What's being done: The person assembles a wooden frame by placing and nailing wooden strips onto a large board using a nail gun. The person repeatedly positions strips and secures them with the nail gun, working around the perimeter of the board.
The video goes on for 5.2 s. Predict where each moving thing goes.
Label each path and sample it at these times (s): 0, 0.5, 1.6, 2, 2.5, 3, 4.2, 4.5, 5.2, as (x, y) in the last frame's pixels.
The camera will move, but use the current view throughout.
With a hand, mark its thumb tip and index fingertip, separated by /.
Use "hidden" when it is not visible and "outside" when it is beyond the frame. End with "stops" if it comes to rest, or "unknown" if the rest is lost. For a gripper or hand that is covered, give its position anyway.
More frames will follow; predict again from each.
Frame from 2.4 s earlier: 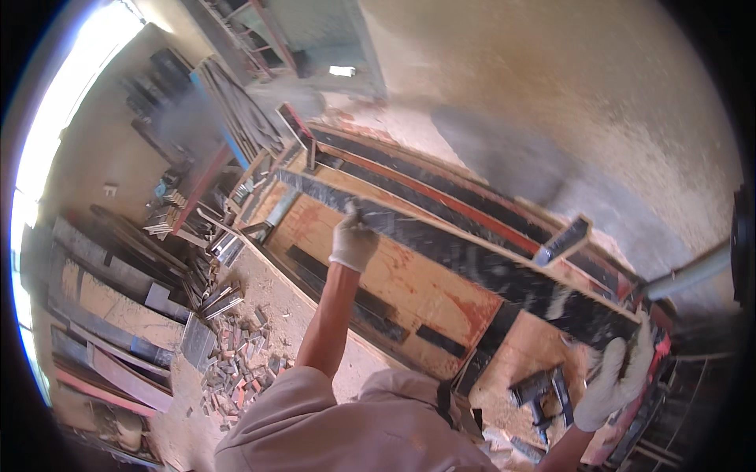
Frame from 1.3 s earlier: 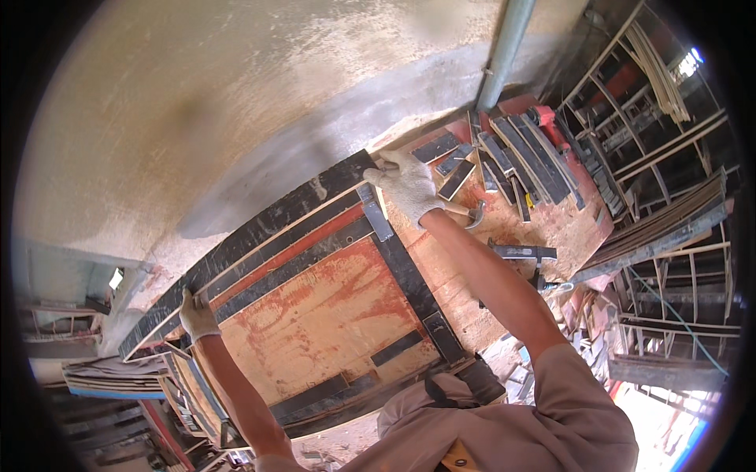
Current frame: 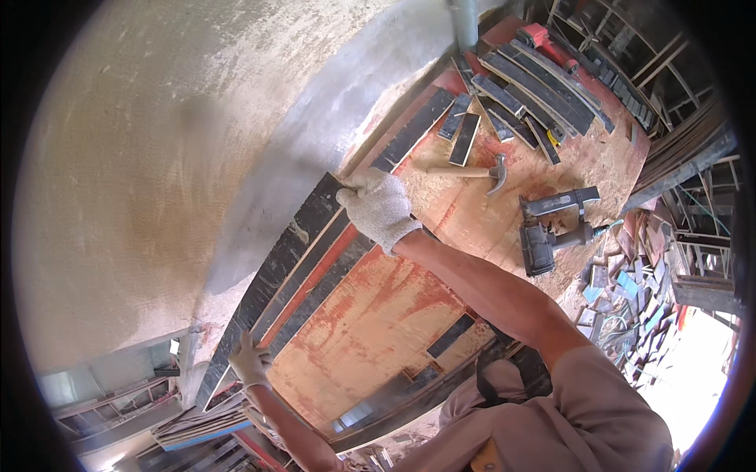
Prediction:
long black wooden strip: (272, 274) (232, 334) (246, 322) (254, 315) (260, 303) (261, 302) (256, 306) (259, 307) (235, 291)
black pneumatic nail gun: (550, 234) (550, 234) (541, 228) (508, 210) (342, 144) (328, 143) (282, 191) (284, 198) (713, 319)
left hand: (248, 332)/(252, 342) (307, 201)/(309, 189) (316, 189)/(316, 187) (319, 187)/(321, 187) (319, 180)/(320, 181) (319, 180)/(320, 182) (315, 191)/(320, 183) (319, 189)/(324, 181) (648, 332)/(645, 326)
right hand: (342, 191)/(346, 183) (332, 205)/(328, 188) (558, 250)/(552, 214) (515, 229)/(517, 224) (415, 151)/(422, 151) (399, 143)/(403, 140) (337, 152)/(351, 162) (342, 157)/(353, 173) (710, 292)/(712, 309)

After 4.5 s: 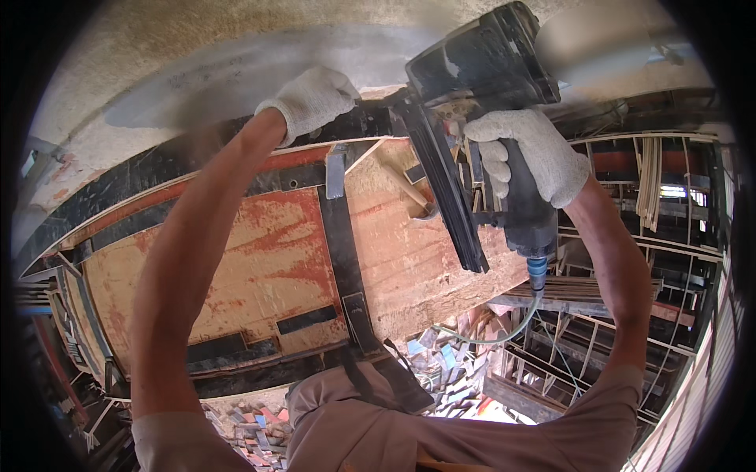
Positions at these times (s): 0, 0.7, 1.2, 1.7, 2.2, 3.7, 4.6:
long black wooden strip: (165, 163) (149, 134) stops
black pneumatic nail gun: (487, 112) (570, 374) (524, 317) (505, 288) (494, 289) (507, 290) (528, 294)
silver strip of nails: hidden hidden hidden hidden (550, 255) (483, 302) hidden
left hand: (348, 105)/(353, 103) (519, 386)/(519, 381) (468, 363)/(465, 358) (482, 351)/(483, 348) (479, 354)/(479, 350) (467, 300)/(447, 289) (486, 285)/(485, 281)
right hand: (475, 122)/(470, 138) (575, 378)/(573, 389) (496, 297)/(493, 304) (517, 259)/(519, 264) (549, 256)/(551, 255) (489, 308)/(484, 310) (498, 312)/(492, 307)

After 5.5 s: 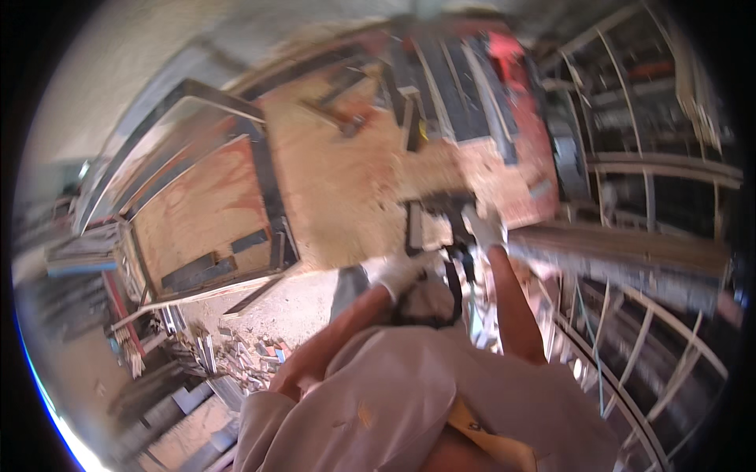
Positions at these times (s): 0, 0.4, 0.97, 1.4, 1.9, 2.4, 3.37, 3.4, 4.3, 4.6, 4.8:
long black wooden strip: (128, 142) (128, 142) (128, 142) (128, 142) (144, 151) (140, 153) (140, 153) (141, 154) (132, 142) stops
black pneumatic nail gun: (442, 219) (435, 227) (227, 285) (173, 127) (213, 51) (178, 57) (166, 63) (167, 63) (345, 353) (303, 357) (252, 315)
short black wooden piece: (249, 242) (249, 242) (249, 242) (249, 242) (249, 242) (249, 242) (249, 242) (249, 242) (256, 242) (249, 225) (209, 164)
left hand: (437, 252)/(425, 247) (389, 265)/(379, 242) (232, 262)/(242, 220) (171, 84)/(177, 76) (184, 92)/(196, 86) (184, 91)/(196, 85) (186, 89)/(194, 71) (187, 89)/(196, 72) (249, 256)/(244, 235) (248, 242)/(246, 232) (218, 175)/(226, 174)
right hand: (460, 208)/(470, 206) (448, 220)/(445, 233) (196, 307)/(206, 322) (177, 172)/(178, 168) (202, 86)/(220, 80) (171, 82)/(181, 88) (165, 78)/(170, 88) (167, 77)/(171, 88) (331, 357)/(334, 361) (287, 363)/(292, 364) (244, 332)/(254, 322)

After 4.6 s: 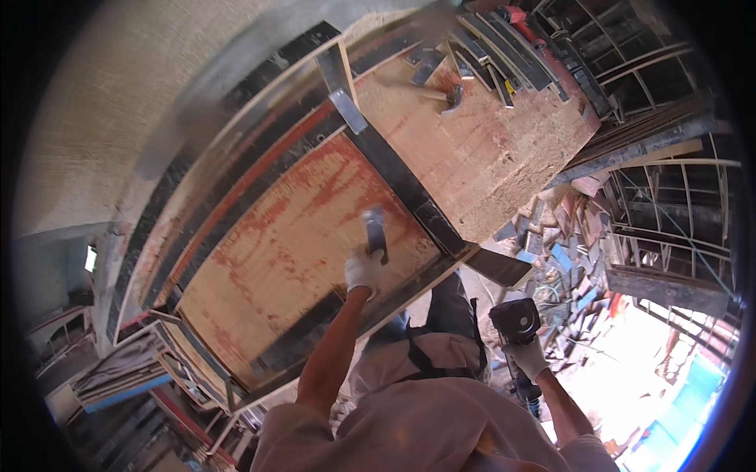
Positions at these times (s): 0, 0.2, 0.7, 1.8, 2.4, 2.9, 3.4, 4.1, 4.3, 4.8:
black pneumatic nail gun: (516, 328) (460, 311) (398, 176) (358, 114) (422, 130) outside (378, 4) (389, 0) (472, 35) (654, 319)
short black wooden piece: (376, 234) (333, 155) (344, 73) (362, 66) (342, 72) (345, 68) (341, 69) stops
left hand: (380, 254)/(367, 247) (350, 166)/(351, 167) (346, 83)/(348, 85) (334, 83)/(337, 82) (291, 54)/(316, 76) (304, 53)/(330, 73) (308, 58)/(337, 78) (319, 94)/(340, 93) (339, 243)/(327, 251) (321, 297)/(316, 322)
right hand: (503, 348)/(507, 345) (460, 337)/(465, 319) (381, 194)/(381, 189) (349, 119)/(337, 113) (411, 132)/(419, 151) (395, 29)/(397, 41) (378, 34)/(388, 44) (391, 17)/(405, 33) outside/(520, 22) (634, 314)/(625, 335)

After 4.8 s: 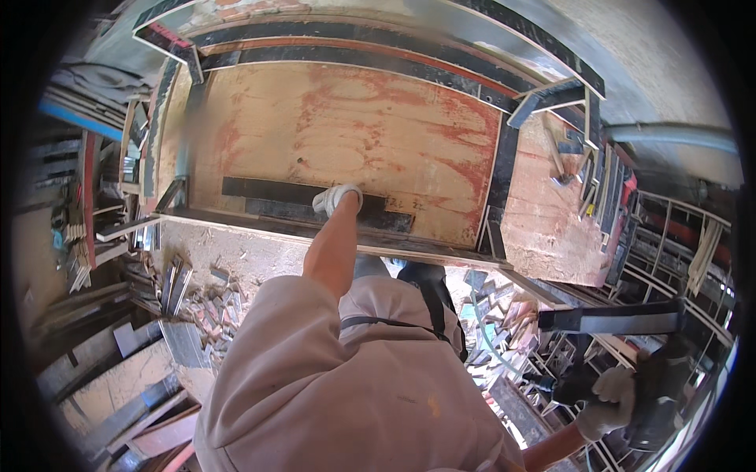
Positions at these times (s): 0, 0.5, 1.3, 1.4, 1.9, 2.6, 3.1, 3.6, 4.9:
black pneumatic nail gun: (632, 372) (522, 397) (539, 319) (541, 313) (534, 302) (532, 293) (531, 295) (533, 293) (642, 131)
medium-length black wooden strip: (301, 195) (382, 170) (449, 177) (449, 178) (480, 210) (619, 233) (612, 218) (608, 206) (608, 206)
left hand: (344, 191)/(316, 204) (386, 191)/(389, 180) (423, 176)/(430, 164) (415, 170)/(433, 165) (433, 189)/(463, 194) (567, 247)/(566, 260) (567, 239)/(567, 248) (564, 240)/(563, 249) (566, 235)/(565, 255)
right hand: (622, 365)/(612, 374) (504, 355)/(499, 360) (520, 328)/(520, 334) (523, 323)/(523, 330) (515, 312)/(519, 314) (519, 302)/(520, 304) (515, 307)/(518, 309) (517, 306)/(519, 308) (632, 136)/(629, 137)

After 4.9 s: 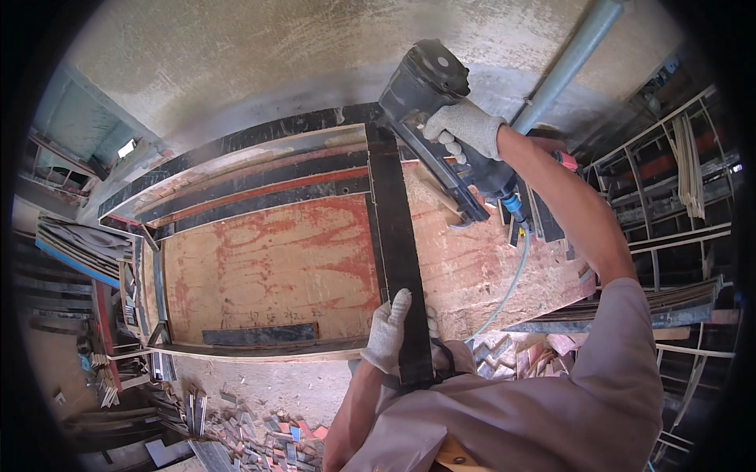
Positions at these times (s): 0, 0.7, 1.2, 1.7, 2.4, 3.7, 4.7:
black pneumatic nail gun: (437, 112) (522, 219) (513, 411) (459, 420) (440, 405) (430, 401) (438, 410)
medium-length black wooden strip: (397, 242) (396, 252) (410, 293) (407, 286) (410, 287) (410, 296) (408, 287)
left hand: (405, 292)/(427, 310) (400, 286)/(421, 294) (409, 323)/(440, 326) (397, 313)/(438, 309) (402, 315)/(436, 314) (407, 322)/(437, 317) (406, 322)/(439, 325)
right hand: (425, 131)/(429, 135) (508, 231)/(501, 243) (481, 416)/(476, 424) (441, 430)/(442, 425) (420, 410)/(421, 402) (410, 404)/(411, 394) (424, 407)/(423, 394)

